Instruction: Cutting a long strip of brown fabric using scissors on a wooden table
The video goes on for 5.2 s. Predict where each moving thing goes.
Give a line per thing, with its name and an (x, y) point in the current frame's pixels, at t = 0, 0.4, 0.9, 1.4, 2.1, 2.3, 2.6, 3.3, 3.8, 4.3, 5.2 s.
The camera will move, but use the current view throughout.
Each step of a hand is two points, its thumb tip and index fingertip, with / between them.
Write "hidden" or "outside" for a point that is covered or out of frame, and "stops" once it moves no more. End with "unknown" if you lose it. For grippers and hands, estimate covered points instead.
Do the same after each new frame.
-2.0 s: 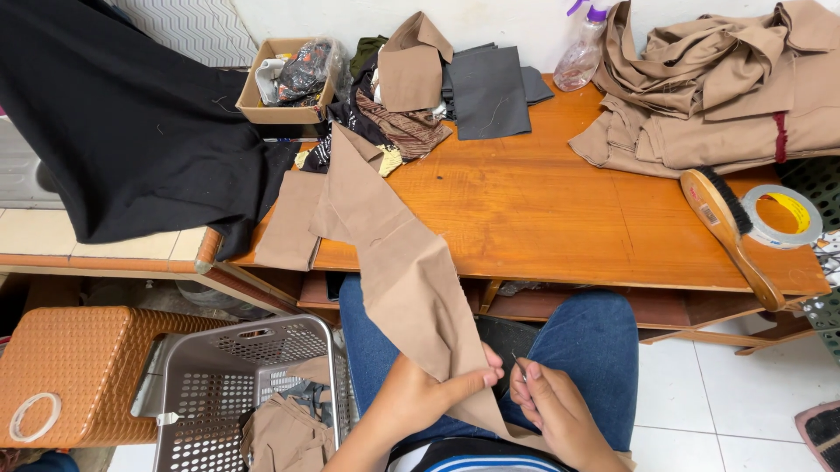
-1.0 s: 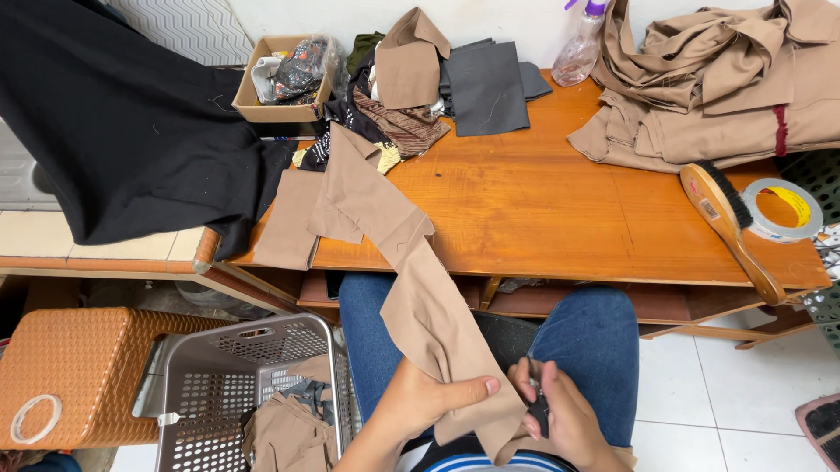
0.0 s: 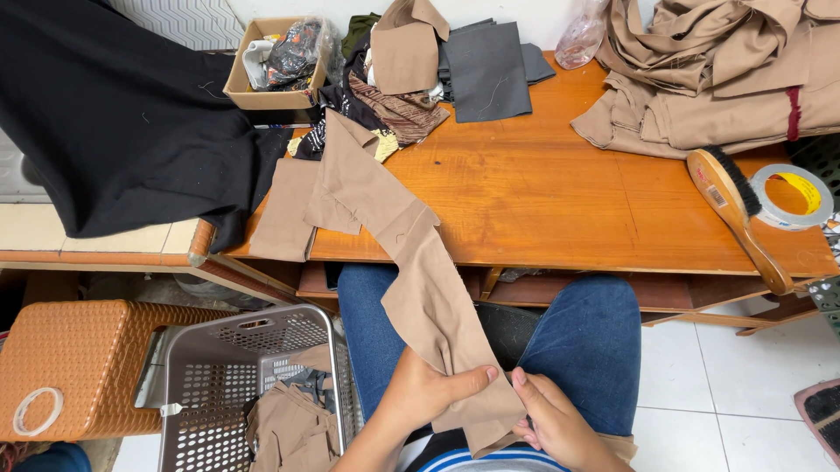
long brown fabric strip: (427, 286) (428, 286) (428, 285) (428, 285) (410, 291) (389, 289) (416, 280) (416, 286) (429, 284) stops
small black thread scissors: hidden hidden hidden hidden (532, 389) (534, 398) (538, 388) (529, 403) (549, 388) (542, 397) (530, 395)
left hand: (492, 369)/(474, 335) (493, 369)/(476, 331) (492, 366)/(475, 328) (493, 365)/(474, 326) (425, 338)/(437, 288) (342, 302)/(354, 268) (390, 321)/(461, 304) (383, 323)/(458, 306) (495, 407)/(505, 358) (477, 370)/(504, 369) (457, 365)/(472, 340)
right hand: (515, 370)/(513, 404) (513, 370)/(515, 410) (514, 370)/(512, 415) (514, 368)/(510, 408) (503, 391)/(511, 400) (507, 402)/(514, 412) (514, 394)/(522, 405) (498, 414)/(500, 406) (513, 393)/(519, 379) (506, 401)/(509, 397) (499, 402)/(512, 405)

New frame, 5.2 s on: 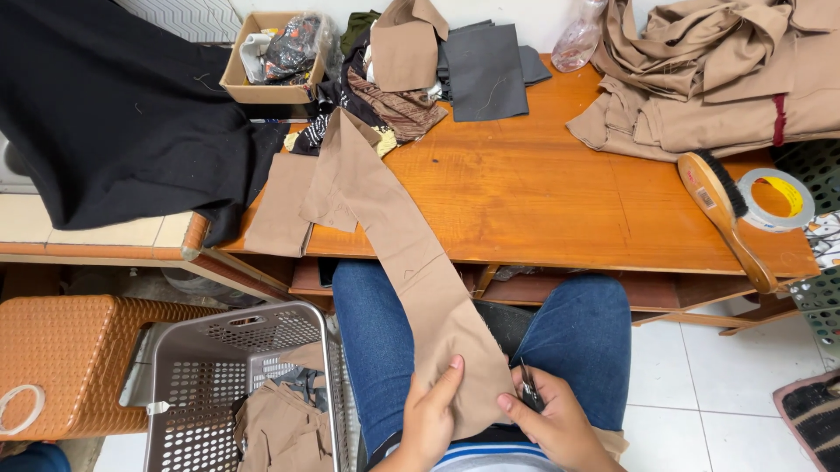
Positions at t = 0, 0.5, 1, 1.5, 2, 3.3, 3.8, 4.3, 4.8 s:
small black thread scissors: (529, 389) (527, 392) (526, 409) (523, 417) (523, 418) (521, 415) (523, 405) stops
left hand: (460, 358)/(474, 334) (500, 383)/(489, 362) (498, 384)/(480, 358) (499, 381)/(480, 360) (499, 383)/(479, 358) (499, 383)/(477, 359) (502, 385)/(483, 360) (503, 388)/(486, 361) (503, 388)/(487, 366)
right hand: (499, 397)/(511, 399) (527, 391)/(505, 397) (528, 385)/(502, 403) (520, 389)/(497, 411) (518, 388)/(502, 419) (516, 385)/(507, 419) (521, 380)/(502, 408) (517, 378)/(511, 411) (516, 378)/(513, 413)

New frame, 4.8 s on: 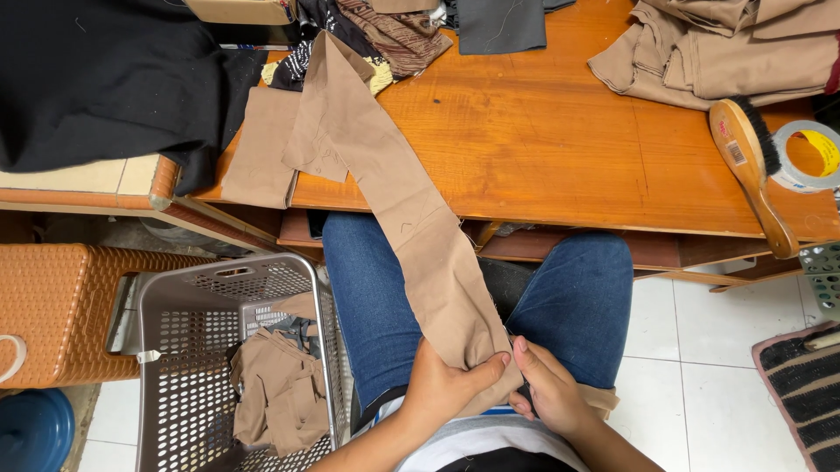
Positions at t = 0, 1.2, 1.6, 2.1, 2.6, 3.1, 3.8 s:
left hand: (503, 355)/(487, 332) (505, 355)/(491, 334) (505, 355)/(491, 338) (503, 352)/(489, 338) (503, 353)/(489, 344) (503, 354)/(492, 342) (503, 356)/(488, 349)

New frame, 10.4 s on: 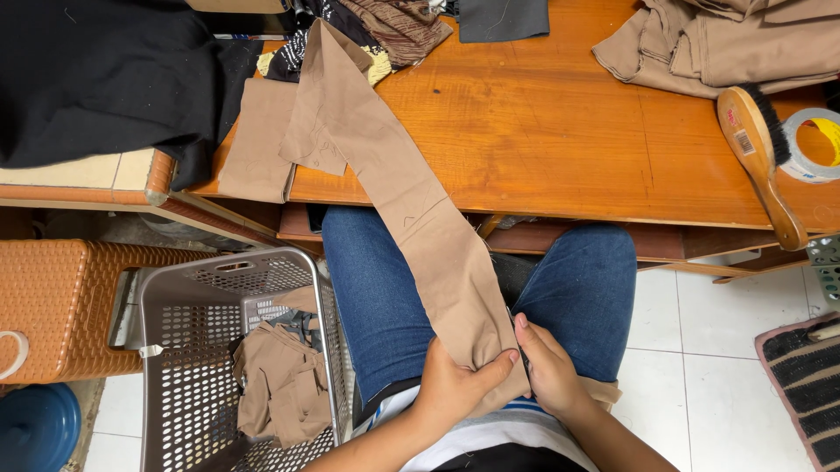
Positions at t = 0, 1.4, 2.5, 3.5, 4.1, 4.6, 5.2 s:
small black thread scissors: (520, 346) (519, 345) (519, 344) (518, 341) (537, 354) (555, 381) (542, 382)
left hand: (511, 353)/(503, 324) (513, 351)/(501, 323) (511, 352)/(503, 325) (513, 353)/(503, 322) (459, 338)/(459, 332) (457, 315)/(493, 266) (470, 344)/(498, 301)
right hand: (518, 317)/(510, 358) (518, 317)/(509, 355) (518, 314)/(498, 346) (517, 311)/(481, 322) (509, 350)/(522, 365) (522, 374)/(536, 391) (513, 378)/(533, 391)

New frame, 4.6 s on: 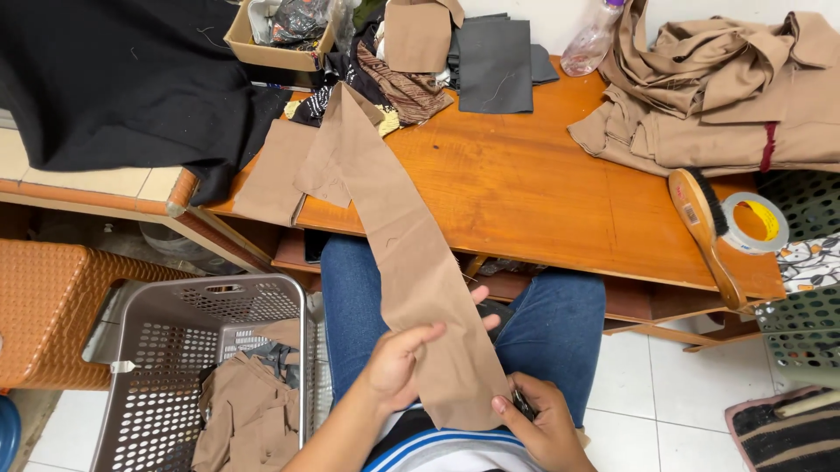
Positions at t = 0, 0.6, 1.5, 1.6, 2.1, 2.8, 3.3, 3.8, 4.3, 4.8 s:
long brown fabric strip: (417, 269) (426, 282) (407, 274) (407, 275) (408, 278) (403, 281) stops
small black thread scissors: (522, 404) (511, 404) (500, 405) (500, 402) (501, 412) stops
left hand: (439, 323)/(472, 287) (448, 351)/(475, 319) (472, 368)/(461, 347) (473, 369)/(453, 339) (477, 371)/(453, 340) (485, 379)/(472, 366) (483, 375)/(480, 359) stops
right hand: (493, 396)/(505, 413) (485, 399)/(503, 414) (478, 406)/(479, 413) (491, 405)/(487, 413) (498, 383)/(480, 400) (504, 385)/(486, 409) (502, 383)/(483, 395) (502, 376)/(493, 412) (501, 375)/(481, 400) (500, 374)/(492, 411)

